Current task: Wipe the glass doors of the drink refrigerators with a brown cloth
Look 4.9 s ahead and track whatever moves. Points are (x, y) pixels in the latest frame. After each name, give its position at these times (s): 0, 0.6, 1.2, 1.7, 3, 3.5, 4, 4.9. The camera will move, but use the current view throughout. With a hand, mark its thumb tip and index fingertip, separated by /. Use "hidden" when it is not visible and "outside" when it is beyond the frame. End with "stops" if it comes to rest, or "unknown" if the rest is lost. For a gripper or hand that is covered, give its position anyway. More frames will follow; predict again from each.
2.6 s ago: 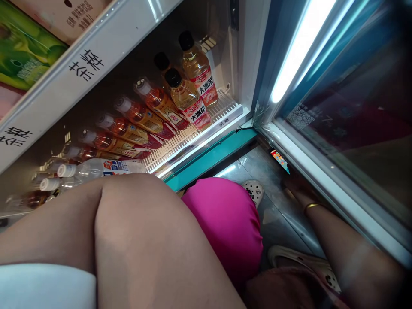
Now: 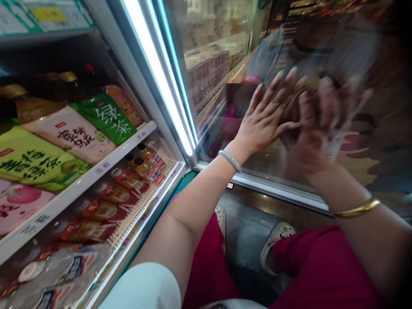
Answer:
brown cloth: (308, 105) (321, 129) outside outside outside outside outside outside
left hand: (297, 125)/(296, 91) (306, 141)/(305, 107) (378, 147)/(398, 102) outside outside outside outside outside
right hand: (290, 129)/(306, 99) (309, 141)/(321, 119) (388, 140)/outside outside outside outside unknown

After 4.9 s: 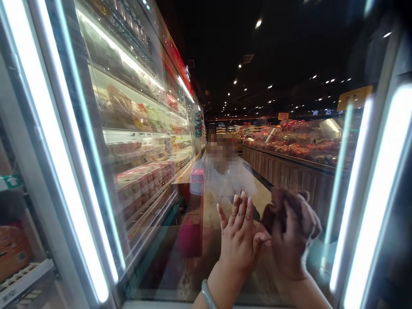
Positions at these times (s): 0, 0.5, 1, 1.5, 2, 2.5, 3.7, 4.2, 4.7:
brown cloth: (283, 213) (249, 214) (211, 214) (194, 223) (169, 237) (154, 243) (169, 256) (204, 245) (236, 249)
left hand: (264, 235)/(249, 200) (245, 241)/(228, 204) (203, 243)/(191, 207) (180, 244)/(169, 210) (157, 244)/(141, 215) (129, 240)/(115, 217) (149, 266)/(140, 242) (185, 268)/(178, 241) (221, 273)/(213, 241)
right hand: (276, 217)/(284, 200) (248, 227)/(249, 211) (210, 231)/(202, 216) (189, 240)/(177, 229) (162, 249)/(150, 237) (141, 257)/(126, 248) (153, 282)/(135, 282) (197, 267)/(181, 260) (228, 265)/(216, 257)

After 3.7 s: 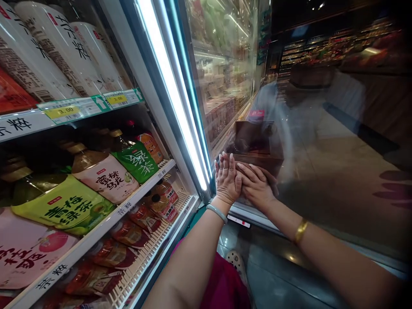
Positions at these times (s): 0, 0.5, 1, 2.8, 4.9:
brown cloth: (256, 174) (312, 174) (369, 187) outside hidden
left hand: (240, 176)/(232, 158) (276, 186)/(270, 165) (328, 201)/(327, 172) (383, 235)/outside unknown
right hand: (243, 187)/(229, 184) (296, 189)/(282, 179) (341, 198)/(331, 187) (371, 226)/(409, 229) unknown

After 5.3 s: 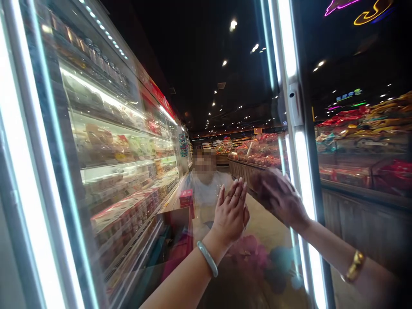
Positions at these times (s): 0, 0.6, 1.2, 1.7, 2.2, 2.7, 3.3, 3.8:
brown cloth: (265, 186) (270, 162) (237, 172) (226, 184) (205, 183) (179, 182) (166, 165) (153, 183)
left hand: (245, 205)/(246, 183) (245, 185)/(244, 162) (227, 176)/(226, 154) (205, 177)/(201, 155) (188, 180)/(184, 158) (165, 184)/(158, 163) (145, 189)/(133, 166) (163, 184)/(144, 163)
right hand: (268, 194)/(258, 181) (269, 169)/(271, 149) (241, 177)/(233, 167) (230, 185)/(219, 184) (210, 190)/(200, 184) (187, 182)/(168, 177) (173, 172)/(154, 160) (162, 172)/(148, 166)

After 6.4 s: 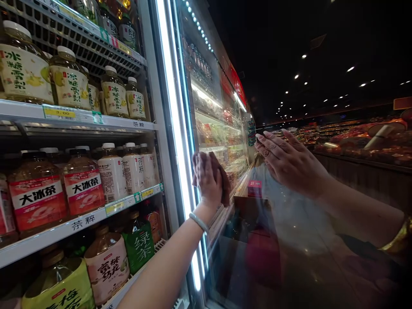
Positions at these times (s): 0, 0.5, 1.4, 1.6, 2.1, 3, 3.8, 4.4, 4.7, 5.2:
brown cloth: (214, 176) (222, 167) (227, 125) (222, 115) (263, 94) (331, 109) (369, 139) (389, 175) outside outside
left hand: (216, 171)/(208, 155) (225, 158)/(222, 141) (233, 113)/(232, 91) (231, 105)/(226, 83) (284, 81)/(285, 49) (362, 103)/(383, 61) (409, 146)/outside outside outside outside
right hand: (266, 162)/(254, 144) (264, 162)/(252, 145) (249, 117)/(234, 102) (272, 108)/(256, 92) (349, 82)/(333, 60) outside outside outside outside outside

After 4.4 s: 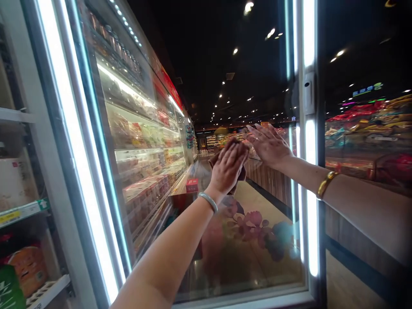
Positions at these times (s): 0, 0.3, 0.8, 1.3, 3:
brown cloth: (230, 160) (237, 160) (256, 170) (264, 182) (393, 197)
glass refrigerator door: (206, 133) (206, 133) (206, 133) (206, 133) (238, 151)
left hand: (244, 168)/(252, 155) (248, 166)/(257, 151) (266, 179)/(275, 163) (275, 192)/(284, 176) outside
right hand: (252, 146)/(242, 135) (261, 161)/(253, 146) (272, 176)/(271, 160) (282, 184)/(272, 169) (408, 188)/(386, 166)

